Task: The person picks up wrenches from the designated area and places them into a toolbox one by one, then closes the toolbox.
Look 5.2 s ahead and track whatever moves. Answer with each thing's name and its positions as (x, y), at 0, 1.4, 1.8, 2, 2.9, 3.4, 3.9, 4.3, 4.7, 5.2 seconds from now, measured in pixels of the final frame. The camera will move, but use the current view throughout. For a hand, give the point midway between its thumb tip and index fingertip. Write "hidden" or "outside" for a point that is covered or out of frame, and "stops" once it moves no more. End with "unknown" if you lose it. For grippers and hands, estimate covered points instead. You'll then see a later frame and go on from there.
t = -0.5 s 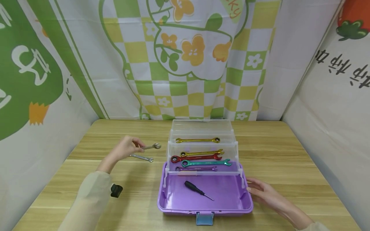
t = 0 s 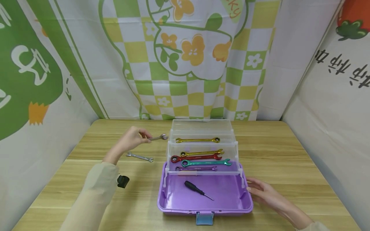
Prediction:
larger silver wrench: (152, 139) (179, 126) (188, 124) (191, 124) (199, 125) (199, 129) (197, 130) (196, 130) (193, 130) (193, 130)
left hand: (147, 140) (173, 126) (183, 125) (185, 124) (194, 125) (194, 128) (193, 129) (192, 129) (191, 127) (193, 126)

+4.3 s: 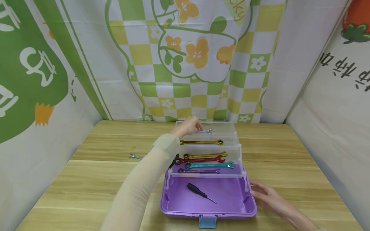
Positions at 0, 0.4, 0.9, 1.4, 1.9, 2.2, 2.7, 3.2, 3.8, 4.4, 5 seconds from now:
smaller silver wrench: (138, 157) (138, 157) (138, 157) (138, 157) (138, 157) (138, 157) (138, 157) (138, 157) (148, 156) stops
left hand: (195, 131) (195, 129) (196, 127) (186, 126) (171, 131) (162, 137) (151, 146) (144, 154) (143, 157) stops

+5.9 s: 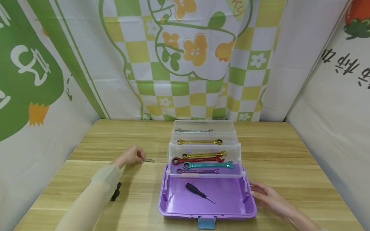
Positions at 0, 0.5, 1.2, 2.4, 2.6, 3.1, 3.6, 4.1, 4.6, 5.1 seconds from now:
smaller silver wrench: (144, 160) (145, 158) (150, 141) (181, 123) (186, 121) (195, 122) (201, 122) (203, 125) (202, 128) (201, 128)
left hand: (140, 160) (141, 157) (146, 142) (176, 123) (179, 121) (187, 121) (193, 121) (195, 124) stops

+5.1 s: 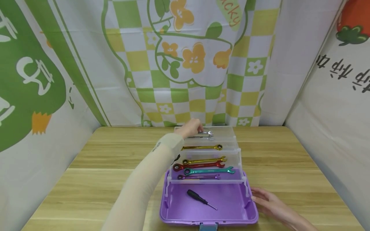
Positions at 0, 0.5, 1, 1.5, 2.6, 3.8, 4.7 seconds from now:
left hand: (194, 131) (195, 131) (195, 130) (190, 131) (161, 142) (164, 155) (166, 153)
right hand: (245, 191) (245, 190) (246, 181) (245, 166) (238, 152) (232, 155) (232, 155)

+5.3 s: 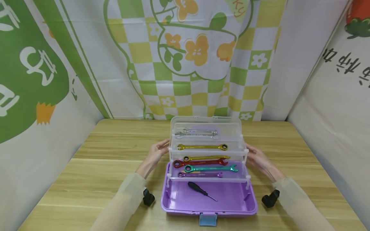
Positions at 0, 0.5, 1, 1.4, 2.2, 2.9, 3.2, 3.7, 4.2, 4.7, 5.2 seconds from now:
purple toolbox with clear lid: (208, 170) (208, 169) (208, 168) (209, 169) (209, 178) (209, 181) (210, 181) (211, 183) stops
left hand: (166, 143) (165, 142) (164, 144) (161, 145) (158, 150) (158, 164) (158, 172) (158, 181) (159, 187) (161, 184) (161, 183)
right hand: (235, 146) (237, 146) (239, 146) (243, 146) (248, 154) (251, 169) (251, 176) (251, 185) (249, 189) (251, 182) (235, 183)

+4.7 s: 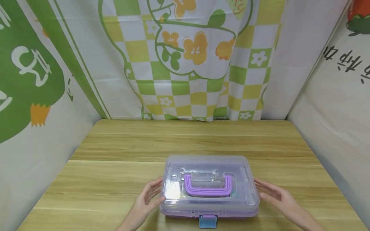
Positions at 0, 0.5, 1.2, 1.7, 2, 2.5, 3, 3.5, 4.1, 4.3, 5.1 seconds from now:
right hand: (251, 184) (235, 185) (207, 207) (201, 226) (198, 226) (197, 223) (203, 226) (206, 224) (203, 211) (202, 213) (203, 215)

